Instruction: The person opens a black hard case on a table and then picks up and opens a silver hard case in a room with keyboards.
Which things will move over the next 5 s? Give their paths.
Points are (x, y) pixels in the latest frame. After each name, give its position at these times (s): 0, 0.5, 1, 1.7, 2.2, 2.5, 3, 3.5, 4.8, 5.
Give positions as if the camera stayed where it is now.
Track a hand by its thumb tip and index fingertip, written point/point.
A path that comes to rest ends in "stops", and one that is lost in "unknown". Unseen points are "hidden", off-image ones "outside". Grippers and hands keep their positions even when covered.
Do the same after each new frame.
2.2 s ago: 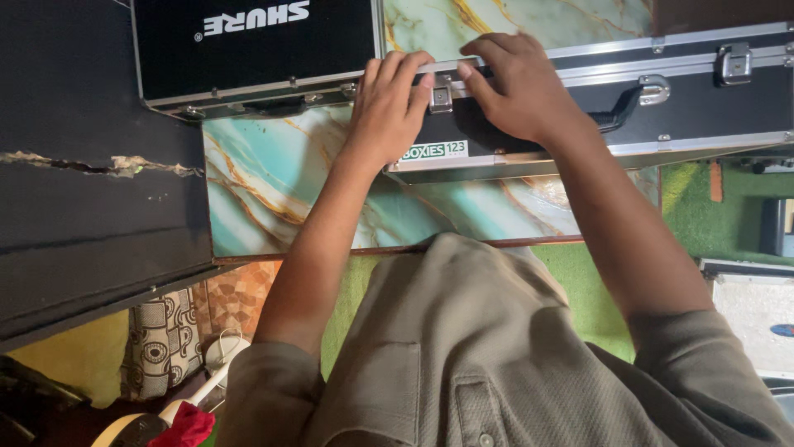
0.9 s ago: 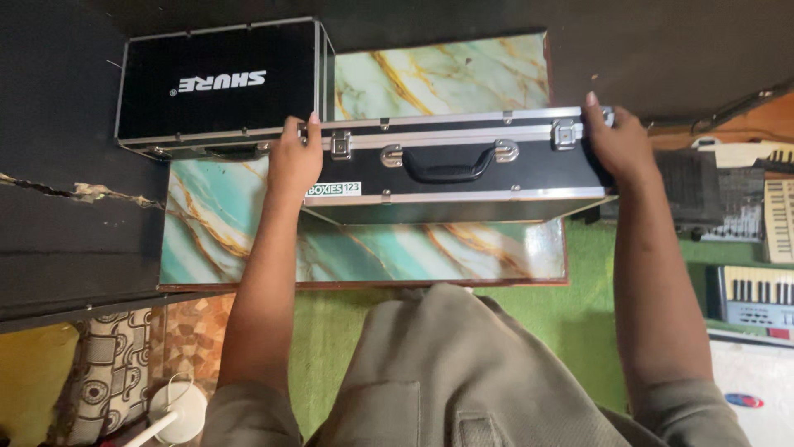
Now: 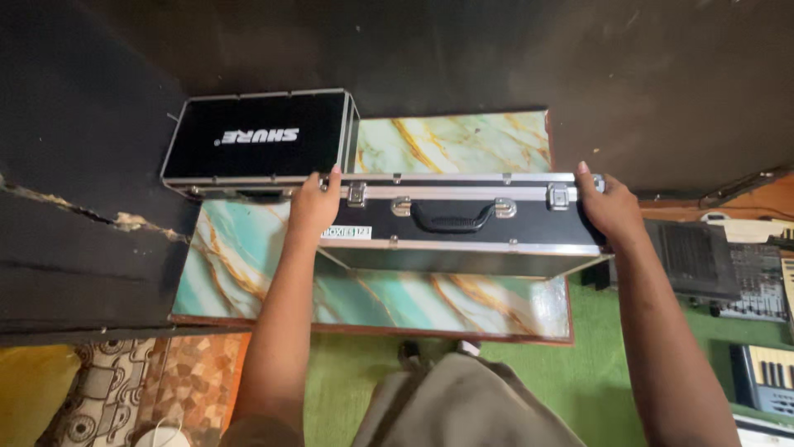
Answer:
black ASHLEY hard case: (459, 221) (458, 226) (455, 242) (461, 297) (461, 294) (459, 289) (459, 273) (453, 276) stops
left hand: (337, 169)/(323, 182) (335, 174)/(320, 180) (327, 196)/(318, 198) (288, 279)/(308, 278) (294, 303)/(317, 297) (300, 304)/(318, 298) (305, 296)/(321, 293) (310, 301)/(331, 290) (341, 283)/(329, 268) (346, 263)/(336, 251)
right hand: (580, 165)/(601, 177) (582, 172)/(596, 186) (588, 197)/(595, 204) (644, 296)/(605, 289) (629, 324)/(606, 323) (624, 325)/(604, 316) (614, 313)/(600, 305) (583, 320)/(580, 296) (546, 281)/(557, 261) (546, 265)/(560, 247)

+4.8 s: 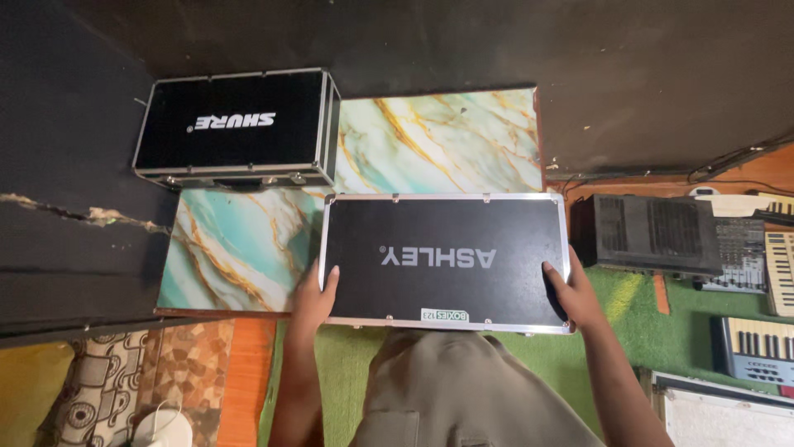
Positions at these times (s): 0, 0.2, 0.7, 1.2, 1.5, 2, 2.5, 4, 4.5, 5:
black ASHLEY hard case: (447, 262) (450, 258) (454, 260) (456, 258) (451, 258) (454, 264) (444, 285) (285, 366) (276, 317) (271, 274)
left hand: (336, 269)/(323, 254) (340, 248)/(329, 236) (329, 230)/(359, 231) (333, 231)/(361, 230) (330, 226)/(358, 224) (294, 242)/(323, 234) (285, 288)/(306, 281) (139, 439)/(167, 412) (133, 402)/(163, 378) (122, 339)/(153, 318)
right hand: (546, 264)/(557, 242) (546, 247)/(561, 227) (581, 235)/(562, 230) (578, 233)/(548, 231) (561, 235)/(543, 232) (579, 236)/(570, 233) (571, 241)/(559, 237) (405, 288)/(387, 272) (393, 223)/(376, 219) (402, 205)/(386, 200)

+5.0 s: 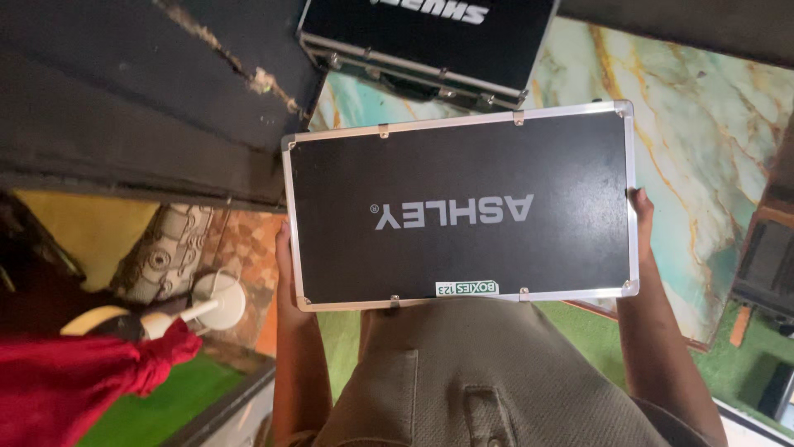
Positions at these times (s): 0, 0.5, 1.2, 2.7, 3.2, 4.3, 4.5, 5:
black ASHLEY hard case: (459, 209) (460, 189) (446, 85) (487, 13) outside (485, 2) (484, 3) (490, 10)
left hand: (285, 220)/(314, 208) (300, 136)/(323, 135) (279, 13)/(304, 20) outside (490, 37)/outside (467, 39)/outside (466, 40)/(465, 3) (454, 78)/(456, 7)
right hand: (644, 189)/(601, 172) (630, 236)/(603, 215) (623, 141)/(603, 122) (648, 28)/(623, 37) (504, 29)/outside (580, 81)/(609, 47) (585, 83)/(608, 49) (568, 94)/(620, 44)

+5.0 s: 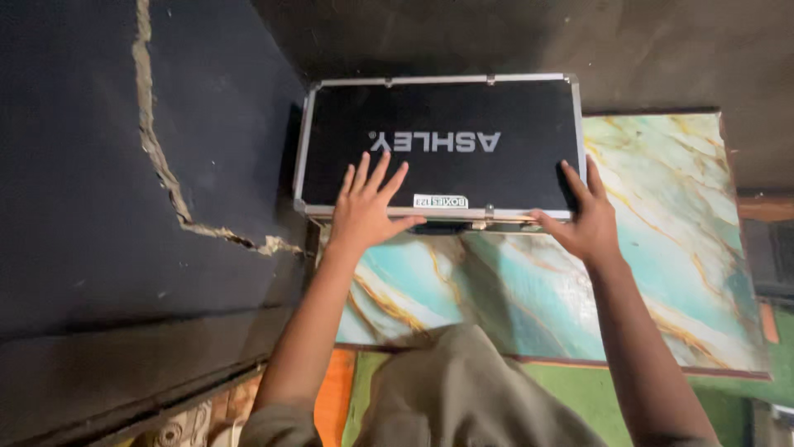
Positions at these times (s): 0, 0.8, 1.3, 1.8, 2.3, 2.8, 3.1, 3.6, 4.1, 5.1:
black ASHLEY hard case: (439, 149) (438, 122) (431, 116) (429, 116) (429, 121) (430, 118) (429, 119) (428, 118) (425, 109) (398, 112)
left hand: (424, 216)/(407, 153) (424, 194)/(404, 138) (415, 191)/(397, 135) (415, 188)/(395, 134) (413, 184)/(394, 130) (415, 177)/(386, 131) (415, 172)/(383, 131) (412, 164)/(378, 125) (409, 161)/(376, 122) (438, 258)/(426, 214)
right hand: (534, 204)/(566, 154) (522, 195)/(554, 129) (513, 191)/(546, 126) (512, 190)/(542, 124) (529, 181)/(568, 134) (535, 186)/(539, 178) (536, 183)/(540, 173) (537, 173)/(592, 142) (508, 158)/(514, 126) (593, 263)/(615, 210)

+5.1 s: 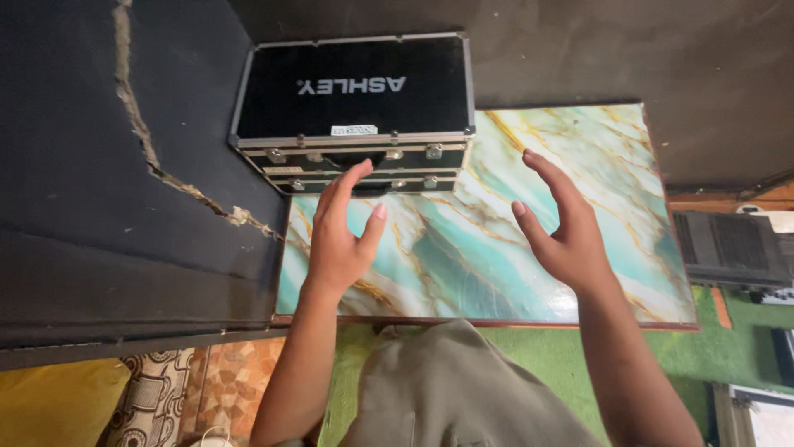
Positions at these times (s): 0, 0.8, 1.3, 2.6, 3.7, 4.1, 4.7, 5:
left hand: (380, 208)/(367, 167) (414, 244)/(393, 267) (504, 344)/(514, 309) outside outside outside outside outside
right hand: (516, 208)/(529, 159) (575, 291)/(599, 334) (630, 446)/(645, 430) outside outside outside outside outside

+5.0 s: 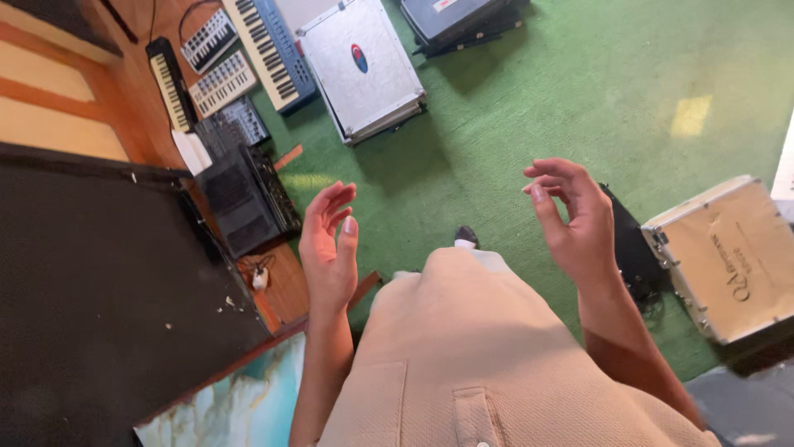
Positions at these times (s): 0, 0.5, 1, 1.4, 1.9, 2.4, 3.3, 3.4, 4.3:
silver hard case with oval logo: (362, 65) (362, 65) (362, 65) (362, 65) (362, 65) (362, 65) (362, 65) (362, 65) (378, 187)
left hand: (352, 218)/(336, 187) (351, 226)/(335, 193) (353, 221)/(333, 190) (356, 215)/(341, 183) (337, 221)/(324, 192) (344, 221)/(331, 195) (370, 270)/(363, 259) (376, 267)/(368, 257) (392, 261)/(379, 261)
right hand: (536, 190)/(538, 164) (536, 182)/(539, 155) (531, 181)/(530, 159) (533, 177)/(532, 153) (496, 172)/(491, 148) (506, 172)/(501, 147) (501, 207)/(499, 185) (501, 201)/(500, 180) (482, 190)/(482, 178)

